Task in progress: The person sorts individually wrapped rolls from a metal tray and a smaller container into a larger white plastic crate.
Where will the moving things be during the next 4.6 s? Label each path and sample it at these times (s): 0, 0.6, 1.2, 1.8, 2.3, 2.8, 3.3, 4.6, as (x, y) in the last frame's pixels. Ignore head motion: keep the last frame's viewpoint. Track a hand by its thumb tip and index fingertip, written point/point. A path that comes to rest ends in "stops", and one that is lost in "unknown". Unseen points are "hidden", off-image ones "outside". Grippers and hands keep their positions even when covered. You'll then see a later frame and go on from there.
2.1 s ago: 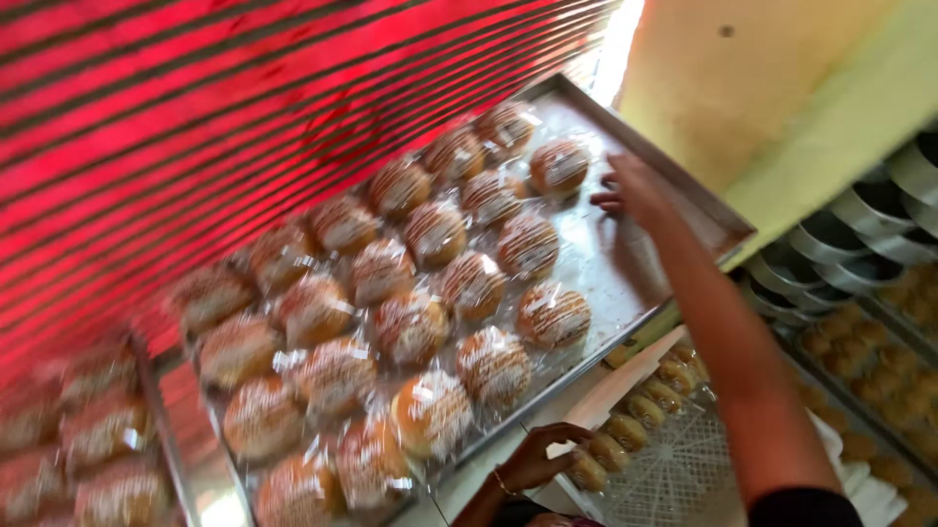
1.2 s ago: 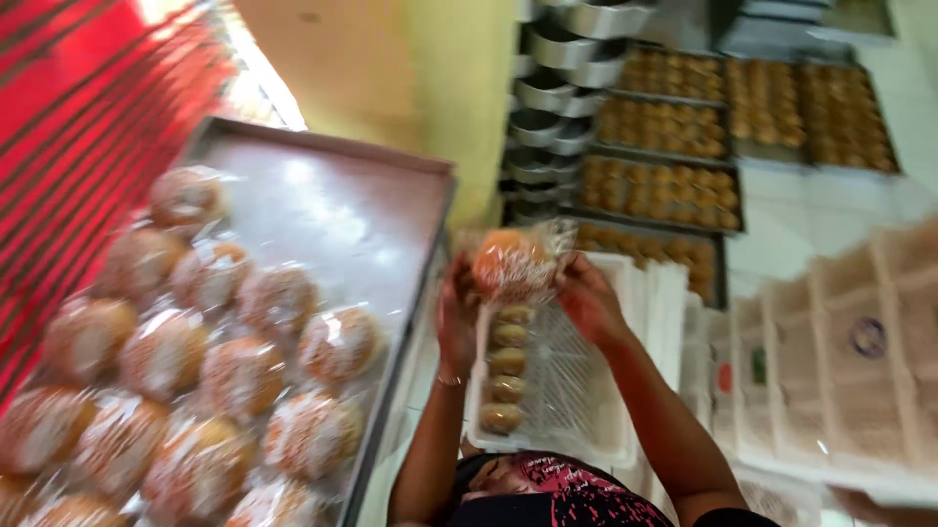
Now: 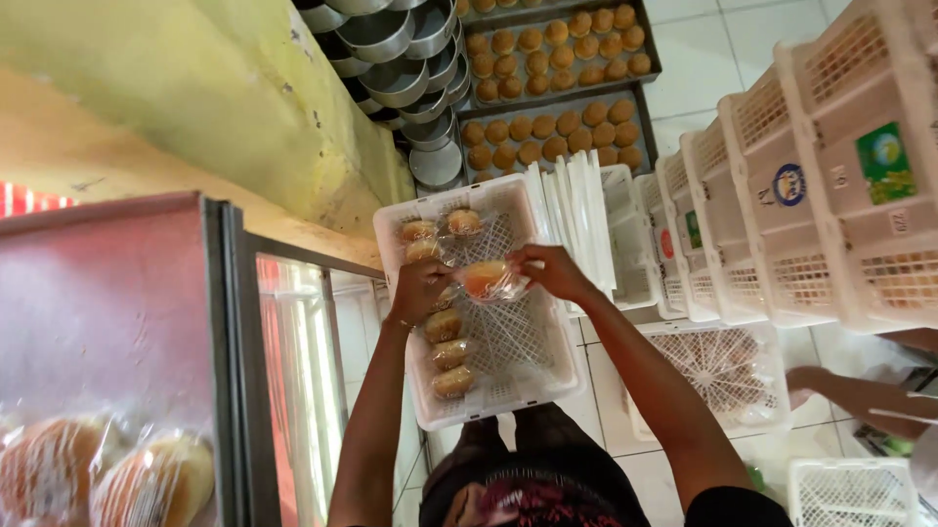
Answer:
wrapped golden roll: (488, 280) (472, 161) (453, 168) (383, 352) stops
wrapped golden roll: outside outside outside outside outside outside outside (435, 319)
left hand: (457, 277)/(454, 272) (476, 252)/(486, 244) (452, 211)/(448, 238) (435, 195)/(443, 209) (351, 377)/(366, 341) (257, 473)/(261, 391) (271, 464)/(281, 385) (373, 283)/(396, 271)
right hand: (516, 267)/(515, 263) (480, 197)/(480, 195) (464, 175)/(458, 174) (463, 191)/(454, 155) (375, 164)/(377, 132) (68, 206)/(33, 156) (90, 206)/(83, 199) (503, 298)/(506, 291)

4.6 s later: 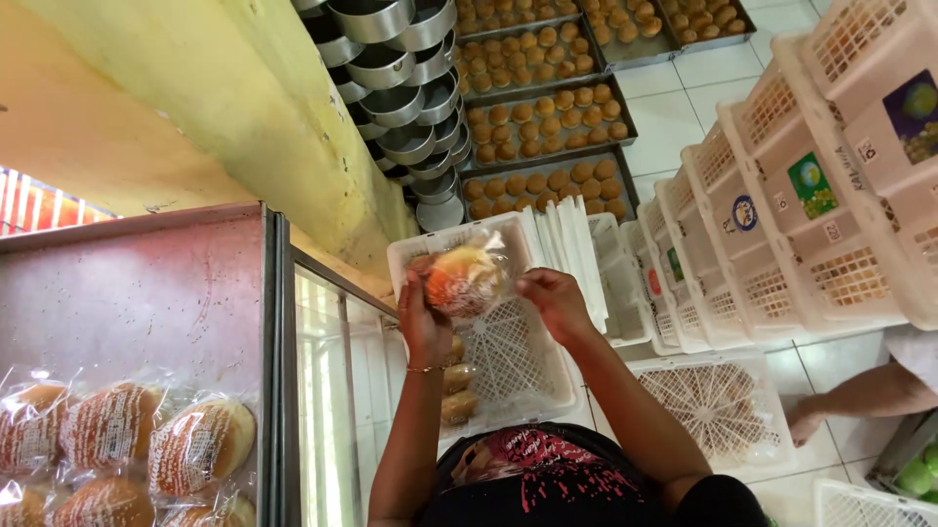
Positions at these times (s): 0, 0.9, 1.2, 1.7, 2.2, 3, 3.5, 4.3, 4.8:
wrapped golden roll: (463, 281) (428, 278) (441, 257) (481, 312) (459, 292) (484, 313) stops
wrapped golden roll: (202, 444) (202, 444) (202, 444) (202, 444) (202, 444) (202, 444) (202, 444) (361, 406) (471, 383)
left hand: (406, 273)/(424, 264) (370, 272)/(389, 258) (409, 243)/(410, 240) (465, 360)/(472, 358) (468, 303)/(467, 305) (413, 364)/(415, 335) outside (285, 466)/(304, 442) (388, 405)/(416, 386)
right hand: (515, 286)/(516, 280) (499, 247)/(488, 227) (466, 229)/(467, 226) (497, 302)/(493, 302) (479, 278)/(474, 279) (512, 220)/(515, 205) (227, 457)/(273, 431) (389, 426)/(407, 361) (516, 344)/(517, 363)

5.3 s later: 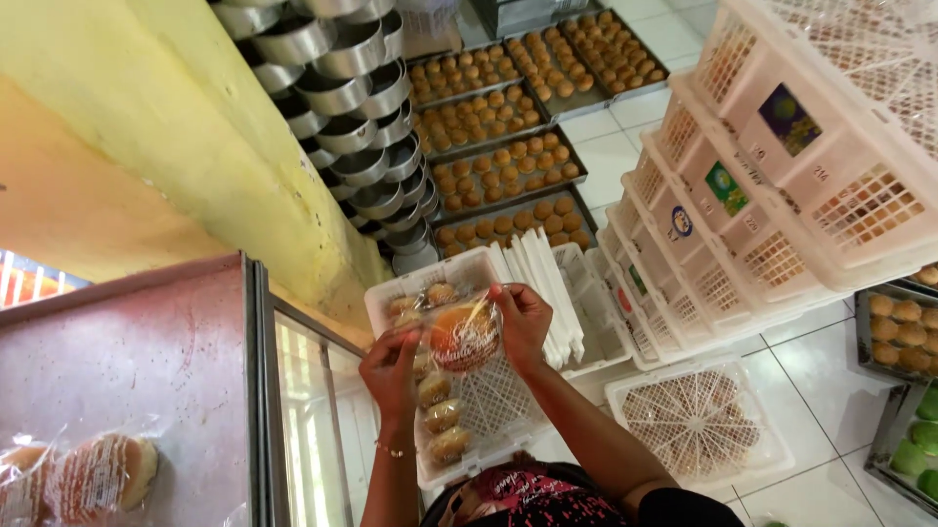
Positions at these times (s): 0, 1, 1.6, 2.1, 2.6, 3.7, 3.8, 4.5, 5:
wrapped golden roll: (462, 334) (490, 366) (446, 313) (445, 311) (470, 288) stops
wrapped golden roll: (103, 476) (103, 476) (103, 476) (103, 476) (103, 476) (175, 385) (189, 379) (380, 331) (420, 332)
left hand: (419, 332)/(414, 339) (463, 367)/(462, 356) (470, 346)/(472, 347) (442, 324)/(452, 327) (468, 328)/(481, 335) (310, 484)/(324, 420) (290, 467)/(308, 400) (347, 362)/(354, 363) (410, 372)/(410, 374)
right hand: (493, 286)/(493, 295) (501, 386)/(484, 350) (456, 321)/(438, 309) (452, 321)/(453, 291) (501, 291)/(515, 274) (267, 355)/(260, 342) (301, 343)/(301, 325) (467, 341)/(458, 297) (482, 294)/(472, 297)

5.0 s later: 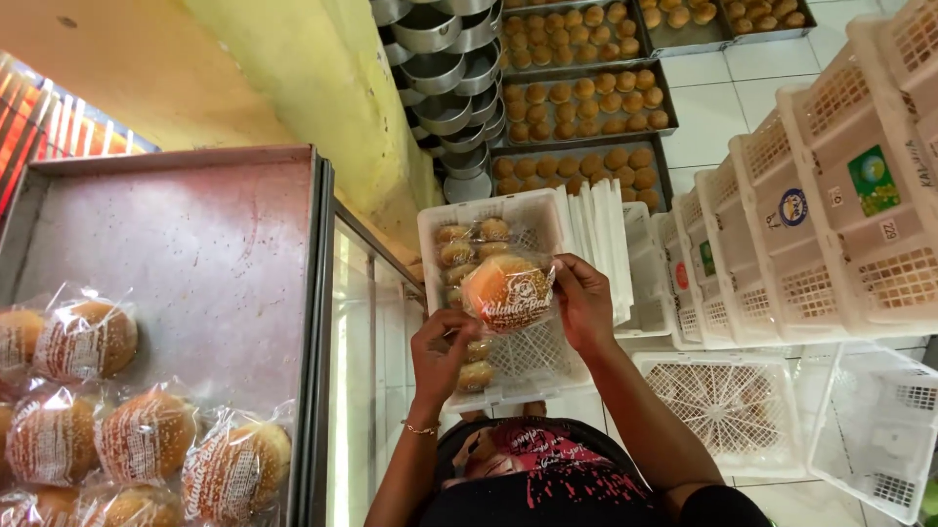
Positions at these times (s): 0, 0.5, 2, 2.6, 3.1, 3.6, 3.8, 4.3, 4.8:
wrapped golden roll: (506, 291) (503, 298) (521, 252) (520, 244) (513, 232) (513, 318) stops
wrapped golden roll: (86, 340) (86, 340) (86, 340) (86, 340) (86, 340) (86, 340) (86, 340) (86, 340) (126, 316)
left hand: (471, 323)/(470, 324) (454, 290)/(458, 278) (495, 293)/(486, 261) (507, 314)/(499, 302) (512, 328)/(515, 328) (549, 344)/(545, 320) (547, 364)/(537, 343) (429, 402)/(424, 343) (407, 398)/(417, 351)
right hand: (558, 263)/(547, 264) (546, 274)/(536, 275) (524, 290)/(512, 264) (522, 295)/(509, 263) (532, 287)/(519, 260) (563, 279)/(556, 250) (531, 211)/(525, 203) (228, 207)/(246, 204) (211, 220)/(214, 220)

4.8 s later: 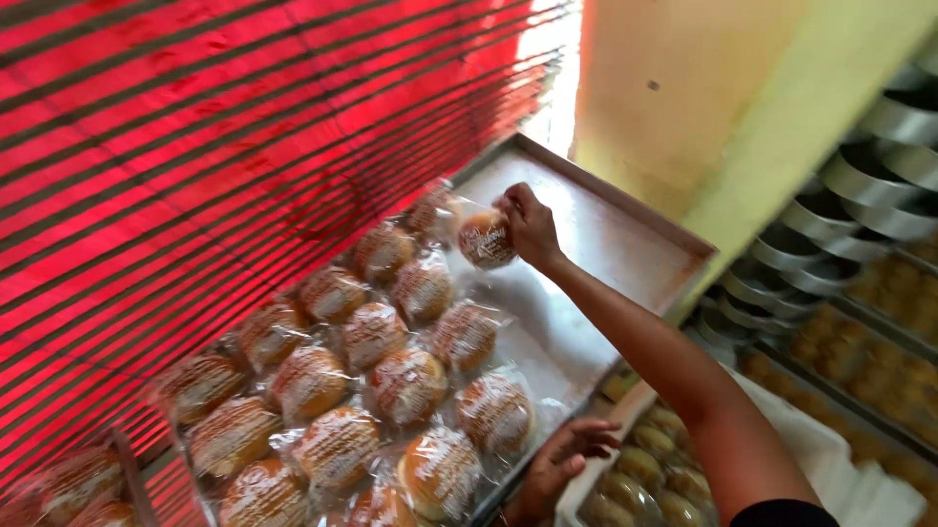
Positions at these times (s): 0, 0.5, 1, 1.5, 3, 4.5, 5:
wrapped golden roll: (487, 239) (707, 346) (754, 379) (646, 437) (642, 449) stops
wrapped golden roll: (434, 215) (434, 215) (434, 215) (434, 215) (434, 215) (724, 301) (579, 426)
left hand: (587, 461)/(609, 427) (612, 344)/(596, 305) (665, 330)/(674, 341) (636, 429)/(630, 412) (575, 500)/(580, 473) (584, 437)/(599, 405) (605, 430)/(576, 405)
right hand: (508, 201)/(506, 202) (749, 331)/(734, 323) (782, 378)/(779, 372) (624, 465)/(638, 437) (627, 453)/(652, 442) (821, 341)/(810, 336) (629, 485)/(632, 462)

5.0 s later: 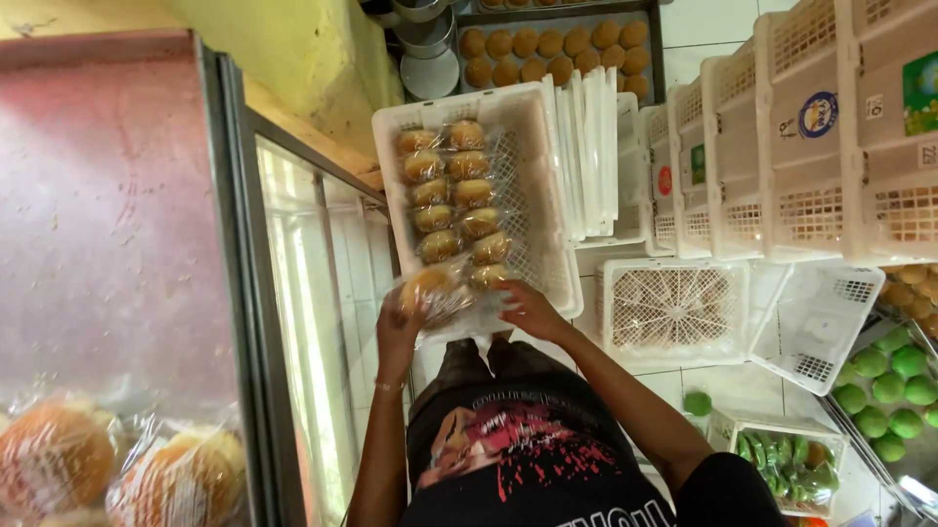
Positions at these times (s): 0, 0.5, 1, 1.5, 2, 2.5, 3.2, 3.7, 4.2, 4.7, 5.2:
wrapped golden roll: (479, 221) (479, 221) (475, 222) (484, 185) stops
wrapped golden roll: (490, 247) (490, 247) (490, 247) (490, 247) (490, 247) (490, 247) (490, 247) (490, 247) (483, 221) stops
wrapped golden roll: (491, 275) (487, 284) (488, 284) (490, 273) (491, 261) (492, 248) hidden hidden hidden (494, 250) (494, 250)
wrapped golden roll: (431, 290) (414, 346) (420, 344) (450, 296) (525, 284) (499, 280) (508, 272) (500, 289) (500, 282) (500, 271) (500, 271)
left hand: (430, 304)/(405, 285) (417, 350)/(391, 337) (426, 345)/(403, 333) (462, 302)/(440, 279) (514, 273)/(527, 270) (491, 257)/(494, 241) (511, 253)/(508, 235) (504, 261)/(508, 246) (506, 268)/(509, 253) (507, 289)/(506, 264) outside/(379, 493)
right hand: (496, 314)/(495, 286) (487, 282)/(508, 249) (478, 239)/(478, 212) (476, 276)/(454, 244) (527, 292)/(517, 266) (510, 289)/(504, 267) (521, 269)/(527, 261) (495, 286)/(509, 270) (475, 231)/(503, 219) (549, 220)/(532, 216) (376, 139)/(365, 124)

